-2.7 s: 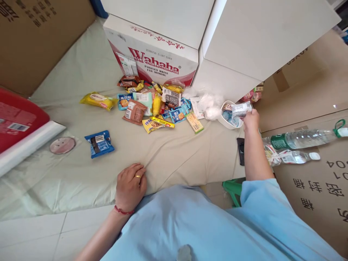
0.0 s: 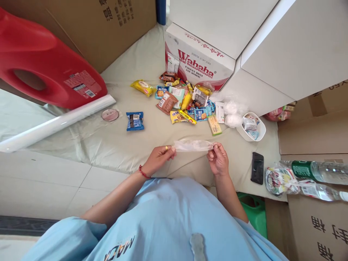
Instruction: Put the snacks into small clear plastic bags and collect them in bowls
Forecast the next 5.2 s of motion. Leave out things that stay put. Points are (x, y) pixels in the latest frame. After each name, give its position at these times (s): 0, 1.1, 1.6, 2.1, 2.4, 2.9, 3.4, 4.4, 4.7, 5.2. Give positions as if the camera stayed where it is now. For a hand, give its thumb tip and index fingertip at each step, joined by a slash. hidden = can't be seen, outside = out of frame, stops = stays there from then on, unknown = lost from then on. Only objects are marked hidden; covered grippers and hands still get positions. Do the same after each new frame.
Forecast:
clear plastic wrap piece: (193, 146) (195, 147) (187, 149) (185, 150) (187, 153) (182, 152) (191, 155) (183, 161) stops
thin yellow snack stick: (188, 117) (188, 117) (188, 117) (188, 117) (188, 117) (188, 117) (188, 117) (162, 119) (121, 126) (183, 143)
dark blue snack packet: (135, 121) (135, 121) (135, 121) (135, 121) (135, 121) (135, 121) (135, 121) (135, 121) (125, 118) (182, 148)
left hand: (176, 149)/(174, 158) (186, 157)/(188, 158) (172, 156)/(173, 160) (156, 165)/(162, 164) (160, 159)/(167, 152) (160, 120)/(157, 125) (179, 154)/(181, 145) (174, 163)/(177, 150) (173, 163)/(176, 150) (173, 161)/(175, 145)
right hand: (215, 145)/(215, 145) (214, 140)/(214, 141) (199, 153)/(201, 140) (214, 141)/(215, 144) (212, 144)/(214, 147) (214, 150)/(215, 154) (211, 152)/(219, 138) (171, 120)/(166, 116) (135, 124)/(121, 120) (186, 151)/(181, 139)

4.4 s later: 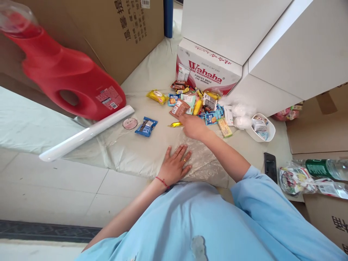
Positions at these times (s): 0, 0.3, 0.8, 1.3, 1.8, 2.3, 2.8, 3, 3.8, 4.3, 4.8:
clear plastic wrap piece: (200, 159) (200, 159) (200, 159) (200, 159) (200, 159) (199, 161) (198, 151) (196, 150) (193, 151) (199, 152) (206, 152)
thin yellow snack stick: (177, 125) (142, 134) (199, 147) (210, 146) (197, 147) (205, 144) (205, 144) (205, 144) (197, 146) (201, 147) (205, 146)
dark blue snack packet: (146, 127) (144, 126) (197, 151) (202, 154) (195, 155) (201, 154) (201, 154) (201, 154) (196, 155) (193, 155) (202, 152)
left hand: (190, 166)/(192, 153) (189, 166)/(191, 154) (189, 164)/(189, 149) (183, 157)/(185, 147) (184, 157)/(186, 146) (169, 179)/(182, 168) (175, 142)/(172, 145) (165, 140)/(162, 136) (190, 157)/(195, 152) (180, 145)/(176, 143) (201, 160)/(201, 150)
right hand: (185, 126)/(180, 122) (153, 131)/(140, 128) (201, 154)/(196, 143) (210, 152)/(206, 144) (193, 153)/(192, 142) (215, 187)/(210, 168) (219, 148)/(218, 151) (218, 139)/(217, 138) (196, 153)/(194, 154) (194, 161)/(191, 159) (198, 168)/(192, 166)

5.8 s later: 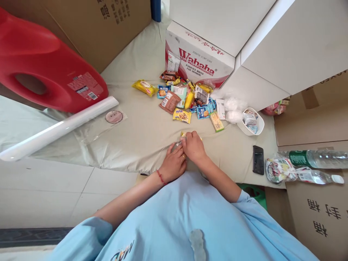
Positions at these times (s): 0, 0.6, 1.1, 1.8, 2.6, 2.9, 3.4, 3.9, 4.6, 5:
clear plastic wrap piece: (188, 139) (208, 139) (255, 122) (258, 123) stops
thin yellow snack stick: (185, 135) (206, 133) (253, 121) stops
dark blue snack packet: (181, 143) (209, 141) (256, 124) stops
clear plastic wrap piece: hidden hidden hidden (236, 115) (195, 143) (199, 138) (205, 138) (206, 141) (193, 149) (195, 147)
left hand: (185, 160)/(190, 155) (168, 157)/(174, 155) (169, 157)/(174, 154) (168, 158)/(174, 155) (190, 142)/(182, 142) (195, 145)/(188, 140) (194, 141)/(188, 143) (199, 157)/(196, 159) (174, 132)/(173, 138) (172, 141)/(173, 139)
right hand: (181, 139)/(184, 137) (215, 140)/(209, 136) (259, 114)/(256, 116) (236, 120)/(235, 117) (207, 141)/(206, 142) (209, 140)/(208, 142) (212, 143)/(212, 145) (214, 146)/(204, 146) (213, 145)/(211, 146) (217, 149)/(218, 145)

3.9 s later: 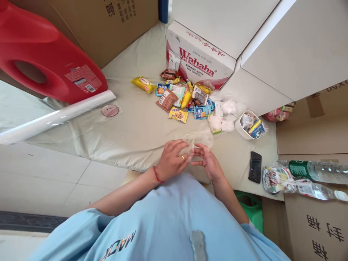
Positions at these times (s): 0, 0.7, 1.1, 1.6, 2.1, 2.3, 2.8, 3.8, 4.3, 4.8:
clear plastic wrap piece: (196, 141) (182, 148) (186, 147) (181, 152) (181, 152) (181, 152) (185, 148) (185, 143) (183, 146) (197, 146)
brown snack packet: (167, 100) (167, 100) (167, 100) (166, 102) (177, 132) (181, 144) (184, 146) (185, 145) (184, 145) (189, 146)
left hand: (190, 158)/(186, 160) (167, 130)/(166, 136) (165, 139)/(166, 137) (173, 149)/(175, 137) (173, 149)/(175, 136) (172, 148)/(174, 135) (156, 166)/(161, 164) (178, 153)/(185, 148) (150, 137)/(155, 130) (186, 147)/(190, 145)
right hand: (205, 147)/(197, 147) (205, 146)/(205, 148) (211, 152)/(213, 148) (169, 103)/(164, 100) (184, 127)/(182, 115) (184, 151)/(182, 140) (202, 166)/(198, 167) (187, 129)/(183, 128) (188, 155)/(178, 153) (192, 157)/(183, 155)

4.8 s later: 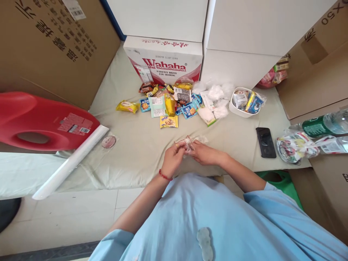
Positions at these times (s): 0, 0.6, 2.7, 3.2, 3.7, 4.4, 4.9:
clear plastic wrap piece: (190, 145) (180, 142) (241, 100) (243, 96) (237, 96) (241, 93) (241, 93)
brown snack packet: (188, 146) (181, 142) (241, 100) (245, 96) (237, 96) (241, 93) (241, 93)
clear plastic wrap piece: hidden hidden hidden hidden hidden (208, 109) (193, 143)
left hand: (183, 149)/(188, 145) (186, 153)/(190, 149) (158, 163)/(162, 160) (159, 163)/(162, 160) (159, 163)/(162, 160) (153, 165)/(156, 163) (181, 141)/(180, 144)
right hand: (194, 155)/(186, 156) (187, 142)/(184, 143) (245, 90)/(252, 91) (250, 100)/(250, 101) (241, 93)/(243, 87) (208, 116)/(207, 117) (195, 143)/(195, 142)

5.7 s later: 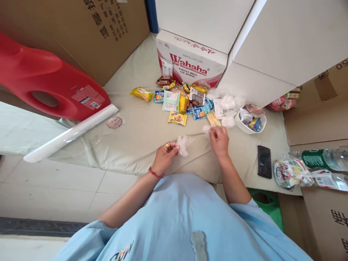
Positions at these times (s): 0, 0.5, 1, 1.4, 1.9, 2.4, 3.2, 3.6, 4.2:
clear plastic wrap piece: (183, 145) (183, 145) (185, 151) (190, 142) (188, 146) (188, 145) (180, 145) (171, 145) (181, 148)
left hand: (181, 147)/(178, 148) (175, 143)/(172, 145) (174, 141)/(170, 142) (197, 157)/(190, 154) (170, 139)/(166, 141) (170, 141)/(163, 124) (159, 127)/(164, 142) (141, 134)/(140, 137) (163, 144)/(165, 148)
right hand: (211, 130)/(210, 127) (193, 145)/(193, 144) (194, 140)/(197, 144) (198, 136)/(199, 143) (209, 143)/(210, 138) (211, 146)/(213, 144) (220, 151)/(219, 150) (187, 171)/(181, 159) (200, 166)/(197, 162)

